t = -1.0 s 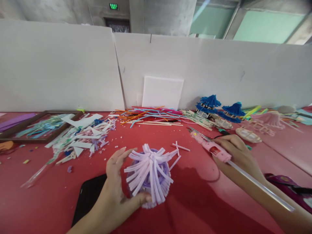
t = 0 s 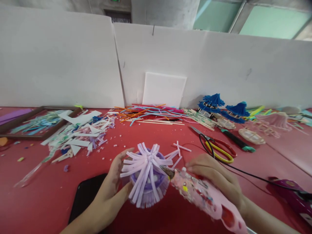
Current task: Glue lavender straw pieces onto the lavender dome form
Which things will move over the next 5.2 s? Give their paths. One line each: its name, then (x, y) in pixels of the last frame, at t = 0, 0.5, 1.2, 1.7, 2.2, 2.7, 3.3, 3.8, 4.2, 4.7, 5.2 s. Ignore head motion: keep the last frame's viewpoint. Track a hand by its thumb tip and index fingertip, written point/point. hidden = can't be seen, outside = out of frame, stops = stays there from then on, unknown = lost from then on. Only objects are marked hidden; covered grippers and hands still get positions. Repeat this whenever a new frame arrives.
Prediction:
lavender dome craft: (147, 175) (146, 176) (146, 176) (146, 176) (146, 176) (147, 176) (147, 176) (147, 175) (148, 176) (148, 176) (148, 186)
pink hot glue gun: (207, 198) (196, 200) (199, 205) (198, 201) (200, 208) (201, 211) (202, 212) (204, 212) (222, 195) (208, 160) (216, 161)
lavender straw piece: (177, 162) (177, 162) (177, 162) (177, 162) (177, 162) (177, 162) (177, 162) (177, 162) (177, 162) (177, 162) (179, 153)
left hand: (135, 174)/(132, 152) (134, 174)/(133, 155) (139, 182)/(139, 160) (142, 182)/(140, 158) (140, 184)/(138, 157) (138, 182)/(137, 157) (138, 182)/(137, 158) (139, 181)/(138, 159) (145, 181)/(140, 162) (129, 179)/(129, 152) (118, 191)/(126, 152)
right hand: (199, 182)/(190, 173) (196, 185)/(187, 182) (198, 188)/(190, 189) (195, 182)/(190, 185) (199, 189)/(194, 194) (204, 189)/(199, 199) (203, 190)/(201, 199) (204, 194)/(192, 192) (221, 175)/(206, 172) (230, 165)/(214, 156) (179, 162)/(177, 168)

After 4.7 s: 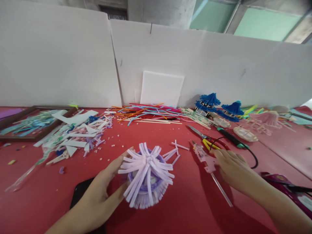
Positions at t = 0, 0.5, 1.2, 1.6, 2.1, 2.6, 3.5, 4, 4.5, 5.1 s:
lavender dome craft: (147, 175) (148, 186) stops
pink hot glue gun: (205, 158) (214, 164) stops
lavender straw piece: (175, 160) (177, 152) (181, 136) (192, 146) (200, 162) (200, 166) (174, 176) (180, 187) (184, 200) (166, 189)
left hand: (128, 179)/(128, 153) (117, 192)/(125, 152) (150, 120)/(166, 112) (175, 144)/(180, 144) (169, 144)/(170, 156) (163, 145)/(166, 157) (155, 156)/(152, 169) (150, 154)/(157, 181) (152, 151)/(156, 171) (147, 150)/(150, 148)
right hand: (226, 162)/(210, 154) (177, 161)/(175, 167) (188, 141)/(181, 143) (194, 147)/(194, 151) (180, 164)/(185, 165) (177, 179)/(180, 156) (197, 177)/(182, 186) (210, 199)/(204, 205) (215, 210)/(202, 216) (179, 201)/(188, 219)

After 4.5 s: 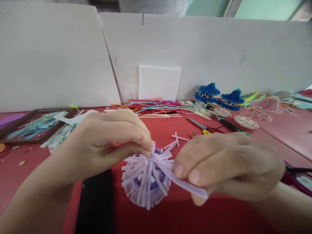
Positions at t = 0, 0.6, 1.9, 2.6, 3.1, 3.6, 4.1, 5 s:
lavender dome craft: (147, 177) (147, 177) (154, 178) (152, 177) (154, 177) (151, 174) (148, 173) (144, 165)
pink hot glue gun: (211, 151) (211, 151) (211, 151) (211, 151) (211, 151) (208, 147) (207, 148) (201, 167)
lavender straw piece: (176, 179) (165, 176) (161, 183) (160, 184) (160, 184) hidden hidden hidden
left hand: (148, 141)/(153, 158) (144, 141)/(147, 139) (153, 166)/(154, 147) (152, 160)/(151, 144) (151, 158)/(153, 145) (169, 212)/(139, 149) (143, 187)/(142, 156) (139, 169)/(138, 141)
right hand: (205, 185)/(192, 191) (178, 186)/(187, 201) (172, 186)/(172, 192) (173, 189)/(169, 190) (173, 190)/(168, 194) (218, 145)/(205, 136) (223, 149)/(208, 143) (201, 159)/(191, 154)

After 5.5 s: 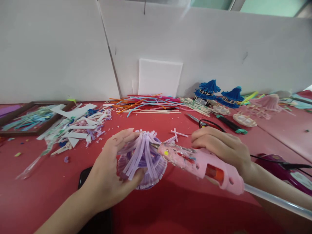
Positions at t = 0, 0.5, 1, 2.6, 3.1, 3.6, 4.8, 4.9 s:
pink hot glue gun: (201, 164) (207, 167) (212, 171) (206, 153) (209, 150) stops
lavender straw piece: (180, 133) (180, 133) (180, 133) (180, 133) (176, 132) (170, 119) hidden hidden
left hand: (137, 162)/(137, 133) (137, 162)/(137, 134) (136, 163)/(136, 134) (143, 176)/(134, 141) unknown
right hand: (202, 148)/(196, 153) (205, 151)/(202, 157) (210, 154)/(209, 160) (218, 151)/(203, 143) (176, 133)/(174, 134) (171, 121)/(172, 122) (164, 147)/(172, 146) (165, 152)/(174, 154)

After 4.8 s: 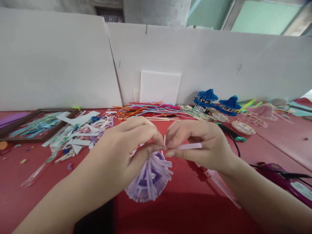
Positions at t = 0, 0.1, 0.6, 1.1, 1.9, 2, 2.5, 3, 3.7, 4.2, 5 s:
lavender dome craft: (150, 177) (150, 177) (150, 177) (150, 177) (151, 173) (151, 172) (153, 171) (152, 170) (149, 170) stops
pink hot glue gun: (209, 172) (209, 172) (209, 172) (209, 172) (209, 172) (209, 172) (209, 172) (209, 172) (209, 172) (209, 172) (203, 165)
lavender straw piece: (183, 147) (182, 154) (167, 161) (165, 144) (160, 166) (161, 167) (161, 167) (162, 169) (160, 175) (157, 177) hidden
left hand: (153, 140)/(159, 150) (150, 141)/(158, 153) (150, 144)/(155, 158) (150, 137)/(149, 131) (153, 162)/(148, 144) (154, 161)/(149, 144) (152, 159)/(149, 149) (154, 160)/(149, 147) (151, 158)/(151, 146) (154, 156)/(148, 142) (149, 157)/(147, 146)
right hand: (165, 157)/(172, 156) (166, 162)/(174, 164) (174, 162)/(180, 167) (183, 158)/(175, 164) (173, 182)/(170, 188) (174, 183)/(173, 192) (172, 184)/(175, 194) (173, 180)/(174, 189) (169, 185)/(166, 179) (167, 179)/(164, 180) (183, 177)/(173, 154)

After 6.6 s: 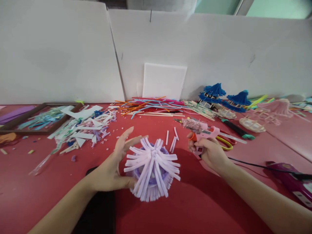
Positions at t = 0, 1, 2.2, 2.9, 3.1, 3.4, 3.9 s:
lavender dome craft: (152, 168) (148, 151) (150, 155) (149, 154) (148, 153) (146, 151) (146, 151)
pink hot glue gun: (200, 130) (205, 165) (197, 173) (201, 174) (202, 174) (202, 173) (204, 178)
left hand: (141, 184)/(130, 129) (144, 157)/(130, 130) (147, 163)/(131, 130) stops
right hand: (195, 144)/(190, 140) (192, 165)/(188, 156) (193, 169)/(189, 163) (197, 167)/(195, 167) (200, 166)/(196, 168) (200, 169)/(200, 170) (201, 176)/(191, 159)

